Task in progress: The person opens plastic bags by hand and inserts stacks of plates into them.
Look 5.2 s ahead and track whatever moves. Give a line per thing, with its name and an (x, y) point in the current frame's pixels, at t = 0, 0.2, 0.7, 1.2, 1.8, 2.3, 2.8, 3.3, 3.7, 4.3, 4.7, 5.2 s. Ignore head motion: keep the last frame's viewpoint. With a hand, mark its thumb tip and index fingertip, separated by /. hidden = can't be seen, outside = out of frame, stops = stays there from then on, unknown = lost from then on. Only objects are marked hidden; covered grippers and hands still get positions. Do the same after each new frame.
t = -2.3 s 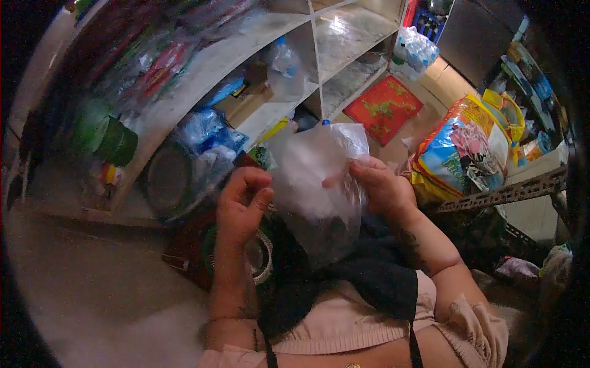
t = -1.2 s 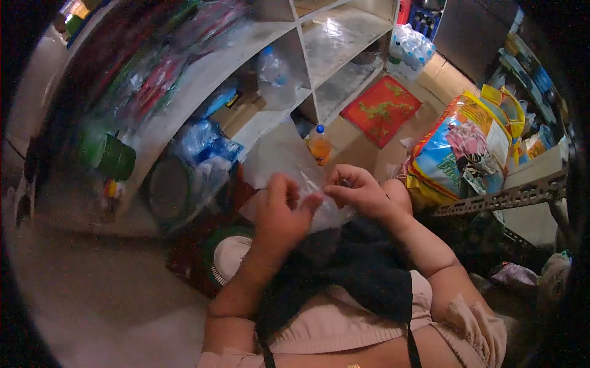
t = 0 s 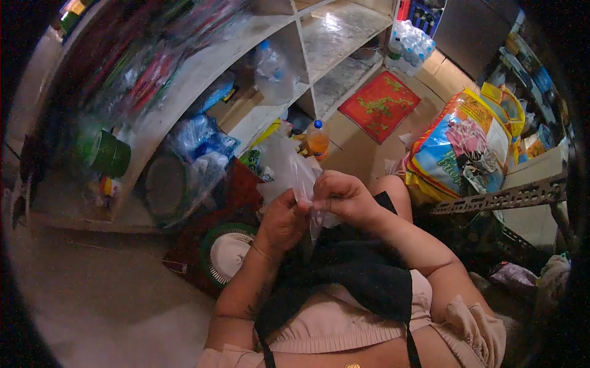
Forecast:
clear plastic bag: (289, 175) (287, 171) (288, 170) (294, 180) (200, 162) (222, 192) (244, 196) (218, 205) (296, 176) (300, 200) (275, 195) (261, 192)
clear plastic bag: hidden hidden hidden hidden (389, 172) (345, 201) (285, 235) (306, 228) (319, 223) (335, 217) (322, 219) (301, 214)
green plate with foil liner: (233, 256) (233, 256) (233, 256) (233, 256) (233, 256) (233, 256) (233, 256) (233, 256) (233, 256) (233, 256) (238, 256) (229, 170)
left hand: (302, 198)/(313, 195) (295, 199)/(307, 195) (301, 194)/(304, 194) (291, 195)/(293, 198) (214, 154)/(209, 155) (281, 201)/(270, 183) (253, 185)/(244, 175) (289, 211)/(289, 199) (306, 217)/(307, 208) (257, 219)/(256, 204) (215, 233)/(213, 221) (176, 204)/(174, 202)
right hand: (315, 210)/(323, 204) (312, 210)/(320, 202) (311, 217)/(319, 197) (332, 190)/(339, 182) (406, 157)/(411, 140) (322, 172)/(324, 171) (334, 200)/(341, 171) (322, 190)/(313, 177) (382, 156)/(386, 143) (371, 171)/(359, 167) (352, 183)/(339, 164) (323, 178)/(312, 145)

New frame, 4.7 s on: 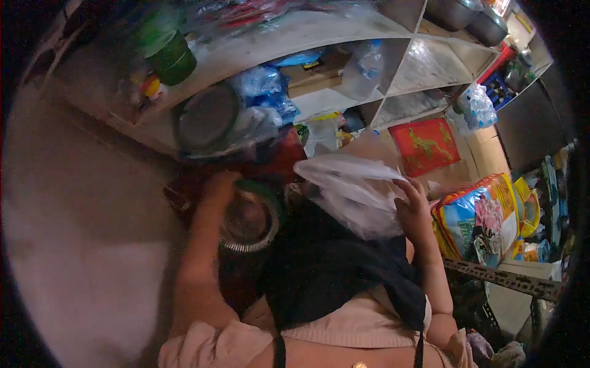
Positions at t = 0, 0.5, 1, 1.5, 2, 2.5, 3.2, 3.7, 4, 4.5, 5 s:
clear plastic bag: (350, 184) (350, 175) (383, 181) (383, 147) (432, 135) (388, 151) (210, 121) (219, 123) stops
clear plastic bag: (369, 224) (359, 211) (368, 210) (378, 209) (389, 208) (344, 238) (344, 238) (359, 217) (375, 208) (374, 191) (379, 189)
green plate with foil liner: (247, 218) (339, 141) (383, 173) (384, 150) (455, 137) (383, 180) (199, 116) (206, 120) stops
left hand: (235, 186)/(239, 174) (253, 144)/(247, 140) (372, 188)/(376, 186) (341, 153)/(334, 122) (268, 158)/(256, 140) (323, 177)/(329, 154) (205, 147)/(191, 141) (376, 194)/(378, 155) (373, 176)/(373, 151) (369, 158)/(372, 127) (323, 144)/(323, 109)
right hand: (399, 204)/(398, 183) (382, 188)/(387, 155) (346, 232)/(328, 210) (415, 181)/(406, 178) (468, 173)/(462, 168) (418, 202)/(425, 180) (397, 197)/(401, 196) (377, 260)/(385, 252) (404, 261)/(411, 250) (396, 200)/(409, 176) (437, 178)/(436, 181)

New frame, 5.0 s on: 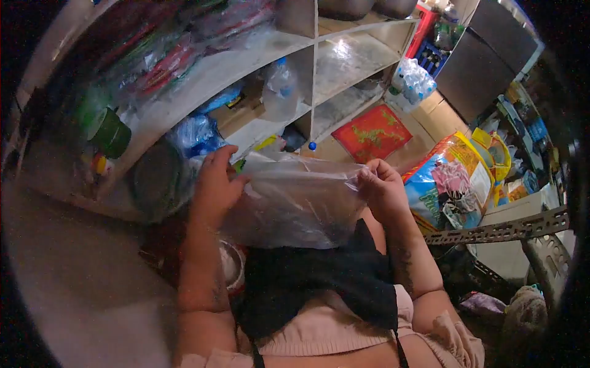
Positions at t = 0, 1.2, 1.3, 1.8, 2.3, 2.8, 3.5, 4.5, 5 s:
clear plastic bag: (295, 202) (315, 227) (320, 218) (303, 174) (311, 181) (283, 191) (305, 272) (325, 342) (338, 360)
left hand: (245, 177)/(234, 146) (327, 198)/(334, 190) (332, 190)/(332, 180) (245, 158)/(239, 153) (271, 195)/(272, 195) (291, 221)/(291, 220) (332, 283)/(331, 280) (349, 299)/(345, 293) (365, 298)/(353, 296)
right hand: (363, 170)/(365, 172) (349, 202)/(351, 185) (347, 205)/(353, 175) (383, 166)/(384, 155) (359, 188)/(366, 168) (287, 255)/(291, 244) (312, 291)/(328, 274) (377, 314)/(379, 308) (345, 272)/(340, 269)

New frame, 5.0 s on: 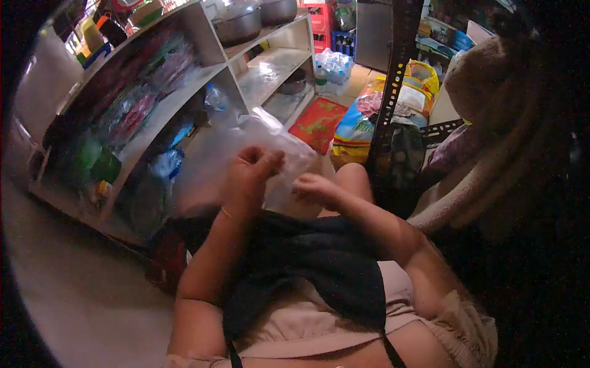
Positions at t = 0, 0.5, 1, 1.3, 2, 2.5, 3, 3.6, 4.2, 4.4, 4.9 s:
clear plastic bag: (244, 161) (207, 175) (208, 177) (209, 177) (195, 181) (199, 177) (205, 175) (223, 168) (198, 176) (196, 174) (211, 169)
left hand: (280, 153)/(274, 160) (228, 168)/(228, 175) (231, 170)/(230, 174) (231, 168)/(230, 174) (214, 176)/(211, 182) (219, 176)/(218, 182) (227, 173)/(226, 179) (243, 170)/(241, 175) (217, 174)/(214, 179) (208, 171)/(205, 178) (225, 170)/(226, 175)
right hand: (292, 183)/(293, 191) (272, 241)/(277, 238) (262, 240)/(267, 237) (260, 240)/(264, 237) (252, 240)/(256, 237) (253, 238)/(257, 235) (259, 238)/(262, 236) (264, 235)/(266, 233) (303, 183)/(303, 179) (304, 182)/(306, 179) (263, 234)/(268, 234)

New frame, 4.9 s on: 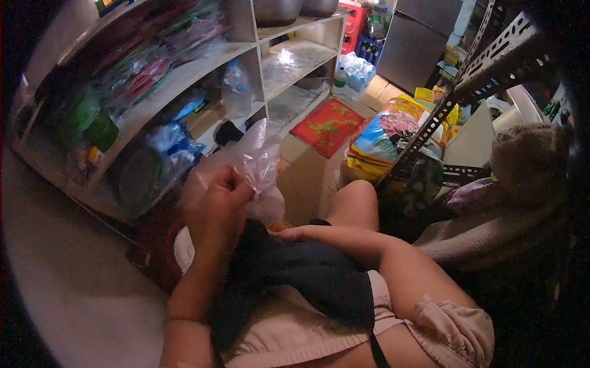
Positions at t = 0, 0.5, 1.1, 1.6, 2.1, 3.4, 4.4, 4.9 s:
clear plastic bag: (240, 170) (250, 171) (263, 138) (273, 153) (266, 159) (255, 147) (318, 140) (291, 119)
red plate with foil liner: (189, 249) (189, 249) (189, 249) (189, 249) (189, 249) (152, 138) (314, 133) (287, 120)
left hand: (257, 174)/(256, 179) (256, 173)/(257, 175) (266, 142)/(258, 152) (297, 172)/(296, 173) (301, 154)/(292, 153) (129, 173)/(125, 170) (297, 156)/(303, 142) (280, 117)/(281, 97)
right hand: (262, 234)/(266, 234) (273, 238)/(278, 238) (283, 217)/(285, 222) (299, 175)/(309, 172) (320, 168)/(319, 151) (302, 139)/(289, 117) (347, 104)/(339, 95) (335, 104)/(324, 98)

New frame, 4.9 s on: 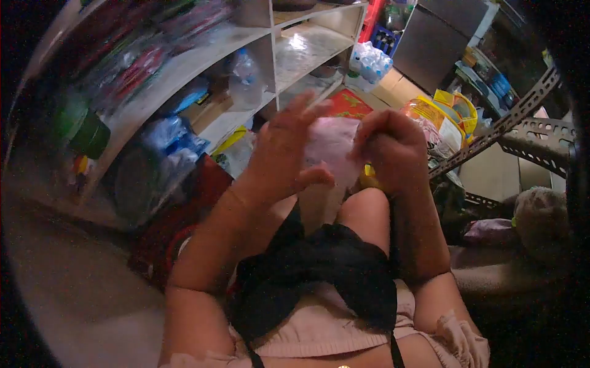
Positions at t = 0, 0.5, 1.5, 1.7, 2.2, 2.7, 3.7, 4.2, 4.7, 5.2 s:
clear plastic bag: (327, 152) (292, 126) (134, 173) (136, 180) stops
red plate with foil liner: (327, 161) (278, 197) (129, 173) (133, 179) stops
printed pack of plastic bags: (178, 167) (178, 167) (178, 167) (178, 167) (178, 167) (177, 164) (179, 171) (208, 195) stops
left hand: (309, 139)/(313, 116) (308, 179)/(320, 155) (141, 193)/(137, 192) (164, 199)/(164, 198) (191, 188)/(183, 182) (174, 179)/(169, 172) (188, 188)/(183, 188) (243, 221)/(245, 215) (253, 224)/(251, 220) (245, 211)/(242, 207)
right hand: (381, 136)/(370, 128) (351, 178)/(335, 162) (295, 187)/(297, 188) (289, 197)/(292, 197) (281, 214)/(282, 209) (280, 213)/(281, 210) (279, 216)/(279, 213) (278, 217)/(279, 213) (256, 204)/(255, 197) (259, 202)/(259, 187)

